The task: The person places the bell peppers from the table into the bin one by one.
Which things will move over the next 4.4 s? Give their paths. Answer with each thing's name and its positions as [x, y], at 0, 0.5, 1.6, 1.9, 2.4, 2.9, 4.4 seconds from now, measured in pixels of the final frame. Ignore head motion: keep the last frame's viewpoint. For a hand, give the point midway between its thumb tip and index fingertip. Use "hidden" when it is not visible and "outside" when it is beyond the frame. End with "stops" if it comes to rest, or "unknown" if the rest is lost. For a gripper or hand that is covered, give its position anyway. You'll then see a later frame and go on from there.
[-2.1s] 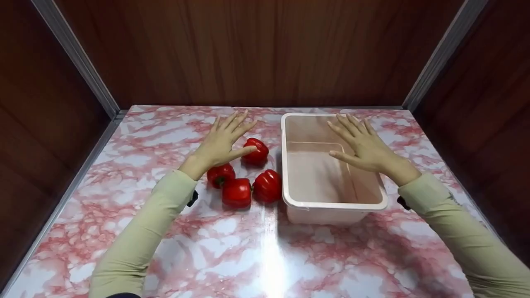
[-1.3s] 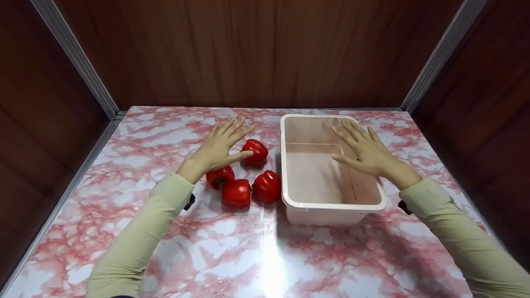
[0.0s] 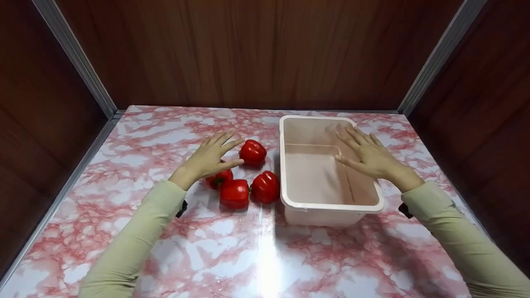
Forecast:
left hand: [247, 148] [243, 150] [235, 156] [234, 158] [233, 160] [233, 162] [232, 164]

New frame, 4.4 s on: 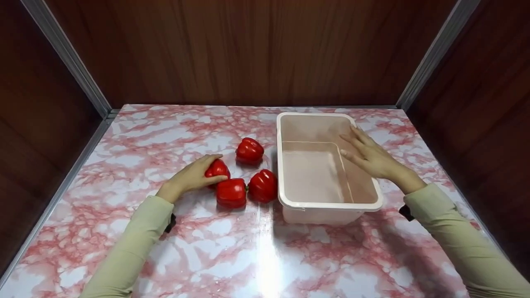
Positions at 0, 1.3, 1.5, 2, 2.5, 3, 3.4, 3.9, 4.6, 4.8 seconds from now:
red bell pepper: [216, 171] [216, 169] [215, 169] [216, 167] [216, 165] [218, 163] [218, 163] [221, 161] [224, 159] [226, 159]

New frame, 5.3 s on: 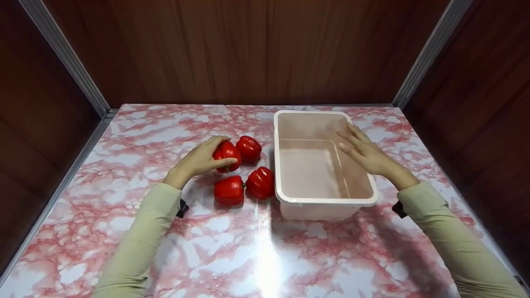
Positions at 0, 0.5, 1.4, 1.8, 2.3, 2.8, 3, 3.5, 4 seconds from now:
red bell pepper: [227, 156] [230, 157] [234, 156] [234, 155] [237, 154] [237, 152] [239, 152] stops
left hand: [237, 147] [241, 148] [244, 146] [244, 146] [247, 145] [247, 143] [249, 143] stops

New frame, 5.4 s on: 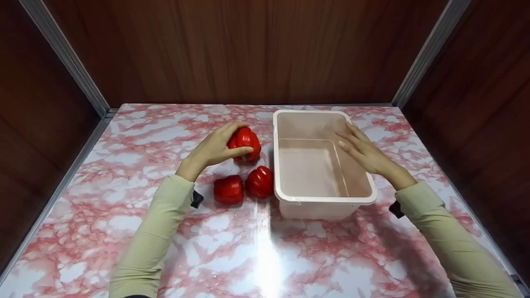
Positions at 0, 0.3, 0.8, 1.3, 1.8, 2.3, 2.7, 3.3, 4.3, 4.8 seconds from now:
red bell pepper: [243, 143] [242, 142] [244, 141] [245, 140] [247, 139] [248, 137] [249, 137] [252, 136] [255, 135] [257, 134]
left hand: [255, 135] [255, 134] [255, 133] [256, 132] [258, 130] [259, 129] [261, 128] [263, 128] [266, 127] [269, 126]

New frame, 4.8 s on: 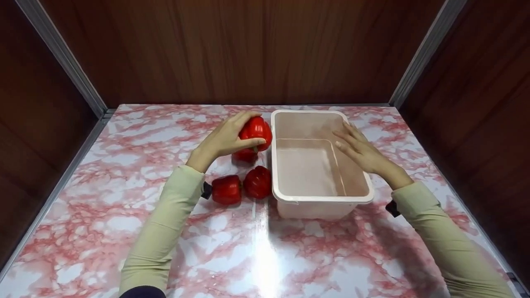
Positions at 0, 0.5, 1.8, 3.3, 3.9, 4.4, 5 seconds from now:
red bell pepper: [255, 134] [257, 133] [265, 133] [274, 132] [277, 131] [280, 131] [282, 132]
left hand: [267, 126] [269, 126] [277, 126] [286, 125] [290, 123] [292, 123] [294, 124]

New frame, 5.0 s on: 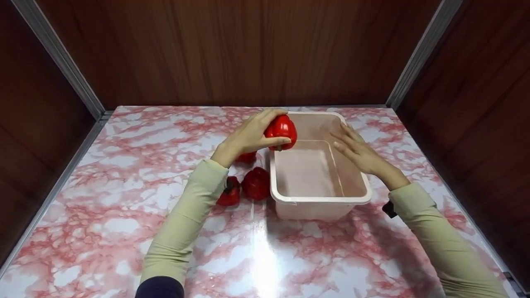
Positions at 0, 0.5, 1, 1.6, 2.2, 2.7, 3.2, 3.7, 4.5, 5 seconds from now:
red bell pepper: [280, 132] [280, 132] [282, 132] [284, 133] [286, 133] [288, 135] [289, 136] [289, 138] stops
left hand: [292, 125] [292, 124] [294, 125] [296, 125] [298, 126] [300, 127] [302, 129] [301, 131] stops

